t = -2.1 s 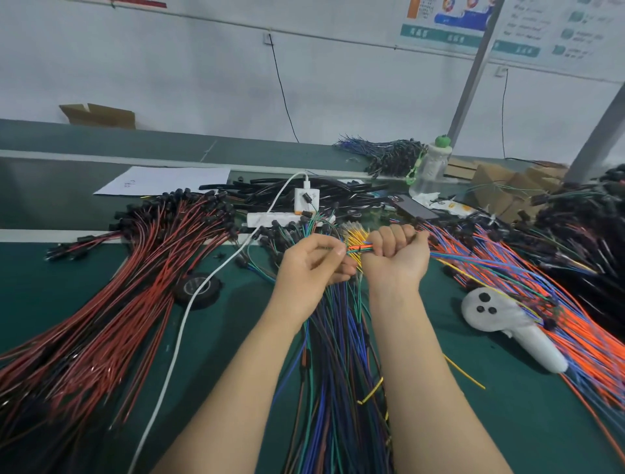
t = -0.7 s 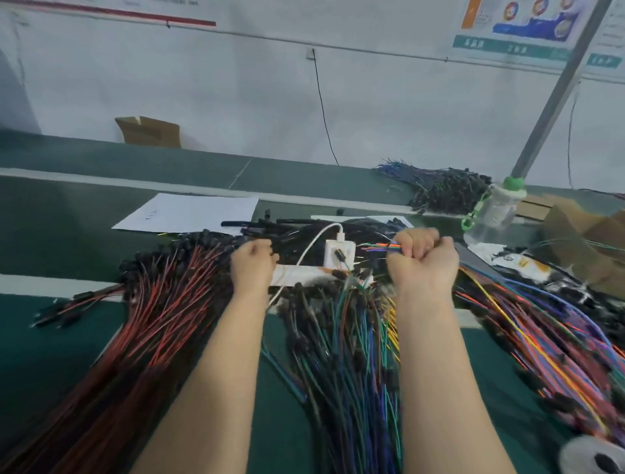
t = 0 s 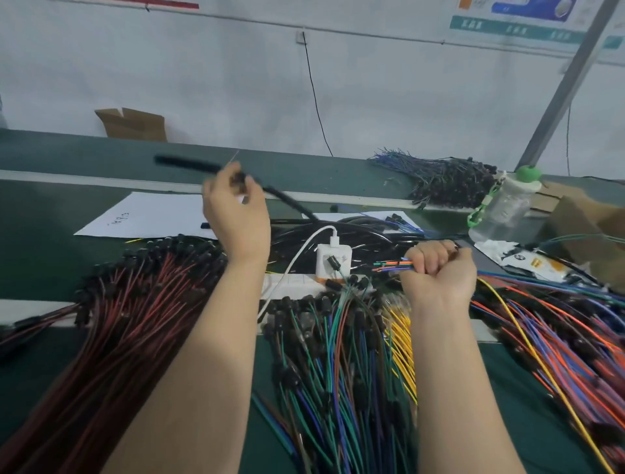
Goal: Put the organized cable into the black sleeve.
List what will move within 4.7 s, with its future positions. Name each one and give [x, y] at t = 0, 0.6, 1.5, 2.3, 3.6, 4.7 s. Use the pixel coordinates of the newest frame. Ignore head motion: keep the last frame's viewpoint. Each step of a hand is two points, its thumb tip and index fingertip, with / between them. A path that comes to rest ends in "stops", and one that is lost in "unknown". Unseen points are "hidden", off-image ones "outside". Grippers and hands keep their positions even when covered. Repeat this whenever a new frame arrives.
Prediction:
multicolored cable bundle: [493, 280] [593, 466] outside outside outside outside
black sleeve: [244, 178] [277, 358] [191, 456] outside outside outside
left hand: [244, 179]/[239, 163] [191, 359]/[149, 333] [365, 472]/outside outside outside outside
right hand: [449, 244]/[451, 254] [430, 382]/[435, 424] [574, 459]/outside outside outside outside

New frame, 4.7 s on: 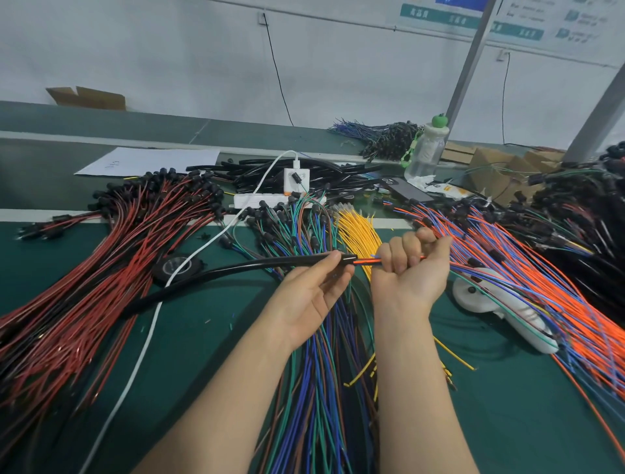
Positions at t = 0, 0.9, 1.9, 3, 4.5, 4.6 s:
multicolored cable bundle: [467, 273] [467, 268] [466, 271] [461, 284] [434, 237] [437, 247]
black sleeve: [234, 268] [239, 268] [173, 312] [195, 304] [237, 269] [259, 238]
left hand: [340, 255]/[349, 256] [343, 257]/[351, 255] [350, 265]/[354, 264] [339, 249]/[356, 257] [310, 246]/[316, 231] [323, 237]/[320, 245]
right hand: [445, 231]/[421, 237] [446, 224]/[421, 231] [446, 232]/[419, 236] [433, 243]/[417, 245] [335, 224]/[343, 241] [351, 219]/[358, 241]

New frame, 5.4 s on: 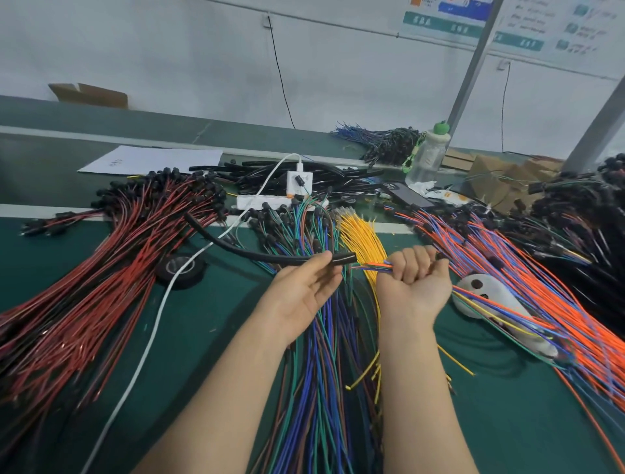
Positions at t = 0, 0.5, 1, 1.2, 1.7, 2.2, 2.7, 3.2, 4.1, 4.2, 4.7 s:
black sleeve: [262, 257] [267, 257] [270, 260] [268, 261] [271, 257] [267, 248] [267, 243] [268, 257] [266, 257] [266, 256] [267, 250]
left hand: [332, 255]/[338, 256] [337, 260]/[343, 263] [339, 262]/[347, 265] [337, 261]/[343, 264] [339, 262]/[345, 265] [342, 269]/[343, 272] [342, 272]/[340, 274] [339, 265]/[342, 270] [337, 256]/[339, 256] [336, 257]/[337, 255] [343, 262]/[345, 262]

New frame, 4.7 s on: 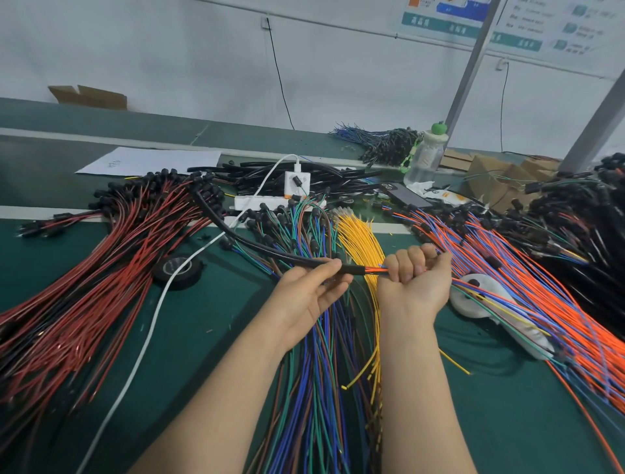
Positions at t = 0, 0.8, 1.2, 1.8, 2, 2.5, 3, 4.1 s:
multicolored cable bundle: [468, 288] [458, 281] [454, 280] [421, 261] [382, 258] [355, 252] [367, 263] [356, 240]
black sleeve: [264, 250] [248, 244] [245, 234] [223, 232] [205, 237] [207, 250] [211, 248] [232, 245]
left hand: [340, 262]/[341, 262] [339, 259]/[340, 255] [342, 260]/[345, 256] [325, 247]/[327, 246] [321, 246]/[325, 246] [313, 242]/[316, 242] [329, 248]/[335, 248] [274, 225]/[286, 229]
right hand: [444, 247]/[428, 251] [429, 241]/[411, 245] [421, 241]/[402, 243] [411, 231]/[392, 254] [388, 230]/[376, 241] [382, 230]/[364, 238] [387, 240]/[369, 258] [377, 211]/[350, 231]

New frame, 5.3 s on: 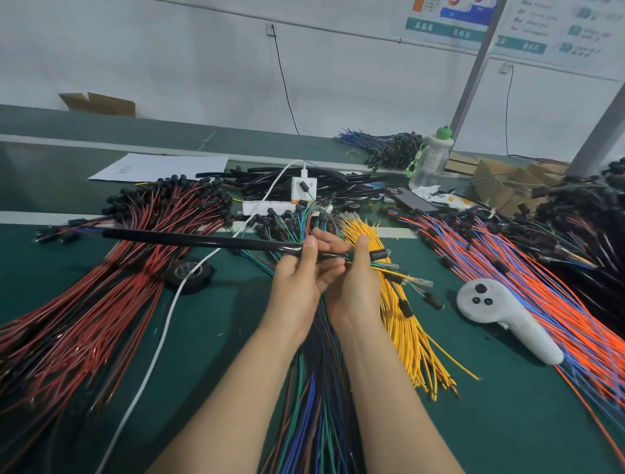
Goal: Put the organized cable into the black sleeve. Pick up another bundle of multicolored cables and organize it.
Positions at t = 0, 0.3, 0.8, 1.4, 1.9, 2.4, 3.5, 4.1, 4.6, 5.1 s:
multicolored cable bundle: [347, 257] [346, 251] [345, 259] [332, 248] [333, 251] [335, 257] outside hidden hidden hidden
black sleeve: [215, 241] [219, 251] [222, 250] [202, 260] [212, 259] [217, 255] outside hidden hidden hidden
left hand: [312, 237]/[330, 249] [295, 228]/[312, 237] [311, 238]/[329, 250] [288, 231]/[304, 237] [298, 235]/[312, 243] [301, 238]/[318, 248] outside [539, 160]/[546, 163] [166, 224]/[174, 214] [121, 223]/[131, 217]
right hand: [358, 235]/[314, 235] [379, 228]/[340, 222] [365, 239]/[323, 241] [375, 241]/[341, 231] [365, 235]/[339, 226] [358, 238]/[322, 237] outside [575, 160]/[572, 155] [186, 235]/[191, 237] [180, 239]/[180, 248]

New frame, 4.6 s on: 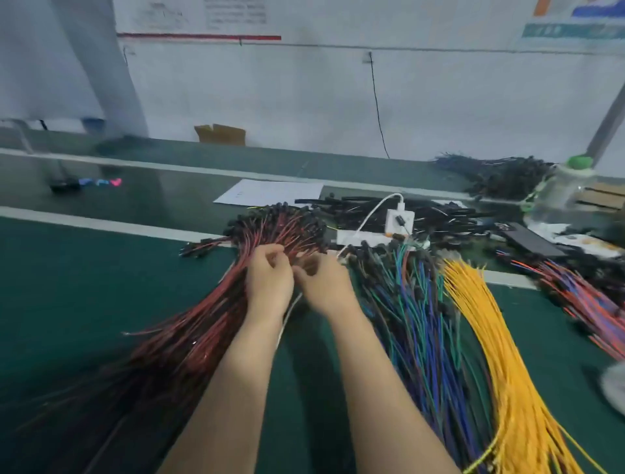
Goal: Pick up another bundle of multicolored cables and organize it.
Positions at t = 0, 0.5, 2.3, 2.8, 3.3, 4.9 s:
red, black, blue and green cable bunch: hidden [248, 249] [510, 202] [344, 262] [322, 256] hidden
red and black cable: hidden [286, 257] hidden [445, 285] hidden hidden
left hand: [278, 256]/[283, 246] [242, 249]/[248, 243] [562, 143]/[545, 166] [342, 166]/[347, 162] [328, 150]/[340, 141] unknown
right hand: [292, 267]/[295, 268] [283, 266]/[283, 275] unknown

